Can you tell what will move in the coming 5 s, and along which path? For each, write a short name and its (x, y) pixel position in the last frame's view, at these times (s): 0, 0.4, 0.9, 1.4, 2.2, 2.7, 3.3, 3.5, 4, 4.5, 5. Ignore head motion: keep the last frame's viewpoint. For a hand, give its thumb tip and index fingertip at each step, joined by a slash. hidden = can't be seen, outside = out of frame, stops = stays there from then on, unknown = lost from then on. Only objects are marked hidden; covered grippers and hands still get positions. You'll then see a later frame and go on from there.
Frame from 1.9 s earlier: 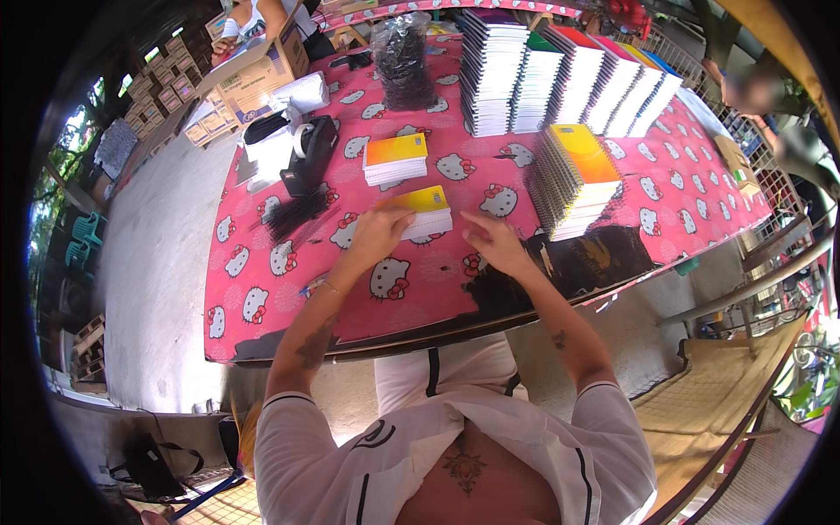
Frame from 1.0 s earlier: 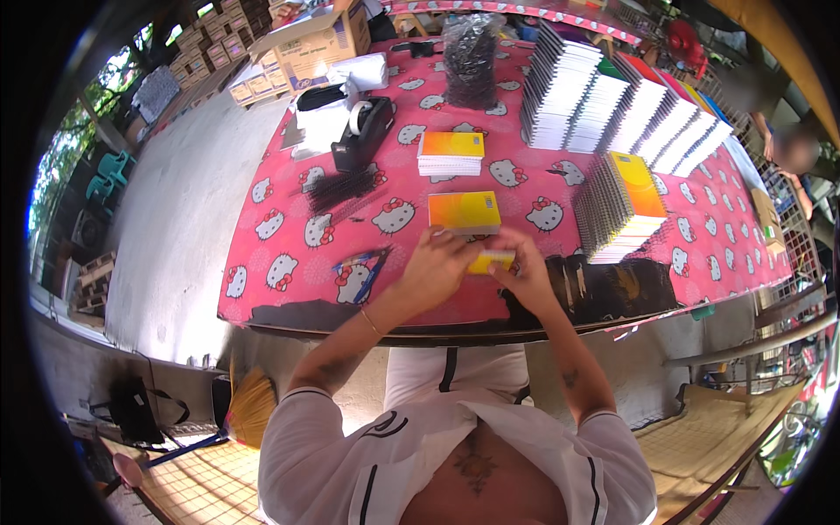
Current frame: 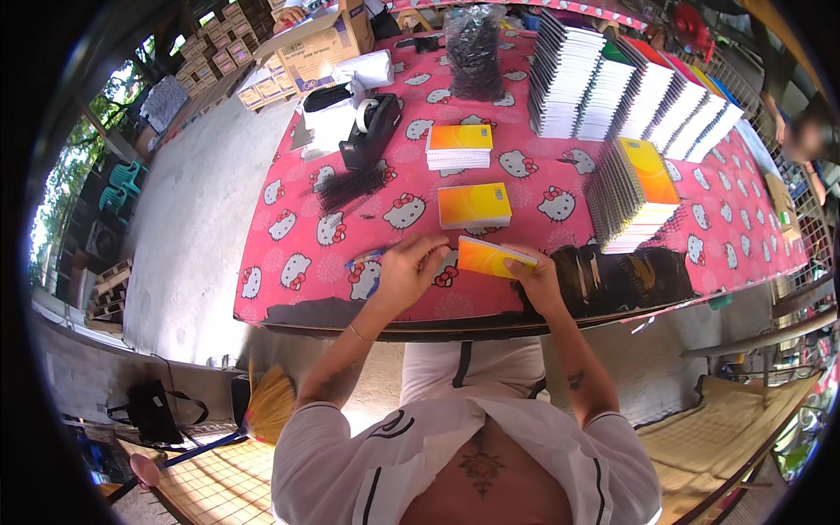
yellow-orange notebook: (496, 259) (495, 260) (496, 263) (494, 266) (501, 265) (498, 270) (490, 269) (487, 264) stops
black spiral binding coil: (423, 259) (424, 256) (446, 247) (466, 243) (486, 241) (501, 254) (495, 260) (489, 253) (483, 261) (478, 249) (483, 254)
left hand: (439, 246)/(442, 235) (442, 249)/(444, 240) (462, 253)/(463, 237) (469, 255)/(469, 236) (484, 275)/(475, 230) (496, 289)/(489, 243) (500, 291)/(488, 246) (502, 310)/(494, 263) (493, 289)/(496, 245) (504, 304)/(499, 255) (505, 265)/(505, 253)
right hand: (507, 262)/(502, 249) (507, 262)/(501, 250) (506, 265)/(501, 253) (508, 266)/(502, 254) (514, 265)/(508, 251) (508, 271)/(506, 255) (500, 275)/(497, 259) (498, 273)/(494, 256) (493, 276)/(490, 265) (493, 268)/(490, 254) (512, 270)/(510, 259)

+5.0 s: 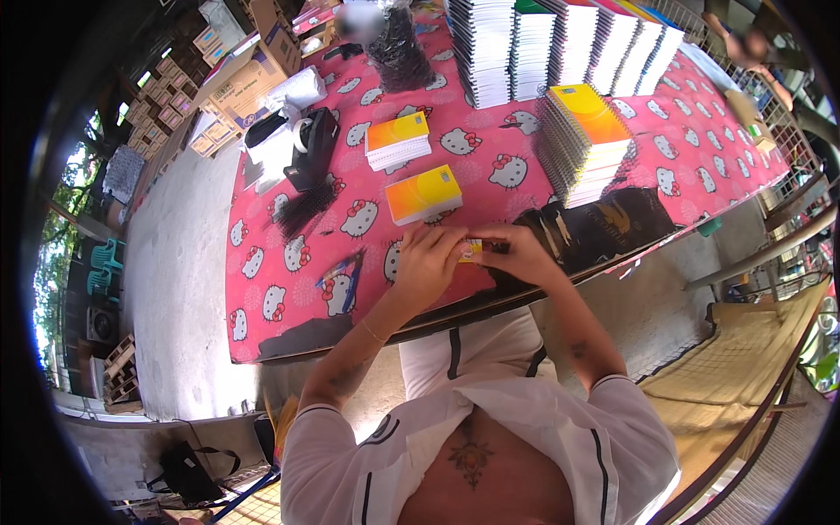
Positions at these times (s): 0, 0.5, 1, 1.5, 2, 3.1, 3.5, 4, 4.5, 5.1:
yellow-orange notebook: (444, 251) (454, 256) (593, 75) (590, 111) (595, 102) (590, 111) stops
yellow-orange notebook: (423, 193) (423, 193) (423, 193) (423, 193) (423, 193) (421, 190) (435, 224) (458, 247) (456, 244) (461, 240)
black spiral binding coil: (444, 240) (501, 164) (563, 84) (565, 119) hidden (571, 115) stops
black spiral binding coil: hidden hidden hidden hidden hidden hidden hidden hidden (348, 258) (397, 250)
left hand: (466, 246)/(463, 235) (463, 256)/(466, 243) (555, 115)/(568, 105) (567, 136)/(580, 127) (576, 86)/(563, 96) (411, 204)/(412, 191) (419, 225)/(422, 213) (323, 214)/(320, 205) (376, 231)/(375, 220) (411, 243)/(408, 233)
right hand: (476, 249)/(472, 238) (476, 242)/(485, 236) (608, 145)/(621, 122) (606, 150)/(615, 123) (581, 121)/(585, 117) (471, 213)/(473, 188) (457, 230)/(459, 198) (474, 245)/(477, 232) (471, 247)/(463, 234) (474, 247)/(466, 234)

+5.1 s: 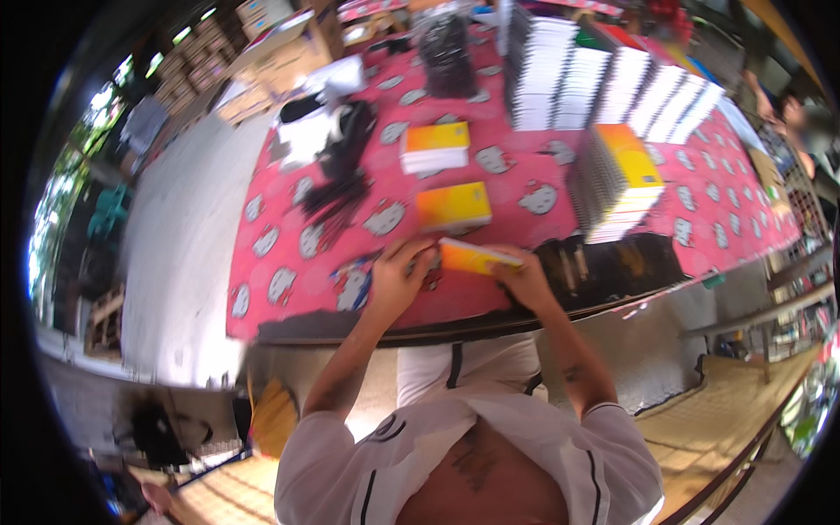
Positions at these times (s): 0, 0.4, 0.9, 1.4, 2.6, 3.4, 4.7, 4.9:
yellow-orange notebook: (479, 259) (480, 265) (473, 270) (478, 260) (479, 275) (475, 274) (462, 266) (457, 264)
black spiral binding coil: (413, 259) (411, 255) (415, 257) (442, 231) (447, 259) (462, 257) stops
left hand: (428, 253)/(427, 243) (425, 255)/(422, 246) (431, 262)/(431, 250) (451, 271)/(444, 240) (453, 267)/(452, 256) (452, 264)/(450, 239) (478, 291)/(463, 245) (488, 298)/(471, 248)
right hand: (488, 266)/(482, 252) (481, 268)/(473, 252) (477, 271)/(469, 255) (479, 262)/(475, 245) (483, 275)/(476, 259) (483, 274)/(476, 257) (471, 273)/(463, 255) (469, 272)/(464, 260)

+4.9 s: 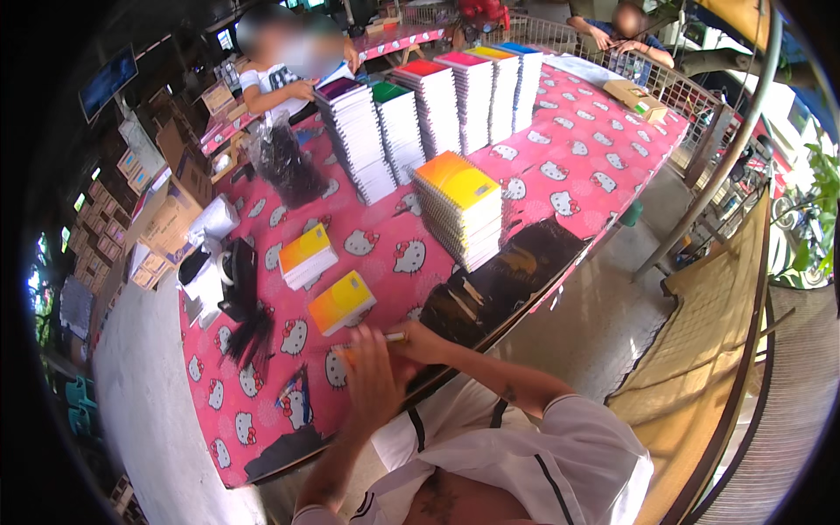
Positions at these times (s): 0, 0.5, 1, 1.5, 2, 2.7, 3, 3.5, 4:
yellow-orange notebook: (370, 346) (374, 344) (376, 348) (382, 349) (461, 165) (447, 176) (455, 179) stops
yellow-orange notebook: (341, 302) (341, 302) (341, 302) (341, 302) (341, 302) (341, 302) (328, 305) (328, 317) (360, 351)
loose yellow-orange cover sheet: hidden hidden hidden hidden hidden hidden hidden (361, 327) (363, 307)
black spiral binding coil: (369, 341) (367, 341) (366, 340) (415, 251) (477, 148) (471, 161) stops
left hand: (409, 363)/(374, 329) (394, 353)/(378, 326) (390, 343)/(385, 334) (384, 348)/(379, 334) (441, 159)/(435, 142) (343, 321)/(338, 313) (339, 315)/(335, 309) (336, 319)/(333, 316) (267, 338)/(258, 335)
right hand: (385, 349)/(376, 340) (387, 350)/(381, 339) (407, 333)/(400, 328) (396, 333)/(396, 319) (478, 169)/(474, 148) (441, 204)/(434, 188) (384, 306)/(376, 287) (372, 308)/(367, 279) (388, 341)/(388, 313)

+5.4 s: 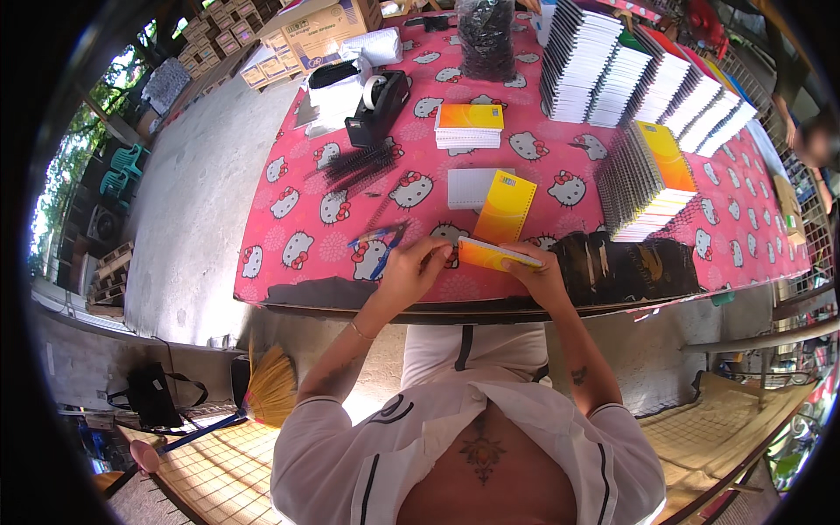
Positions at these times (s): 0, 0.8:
black spiral binding coil: (428, 256) (467, 227)
left hand: (446, 252)/(447, 243) (482, 272)/(474, 226)

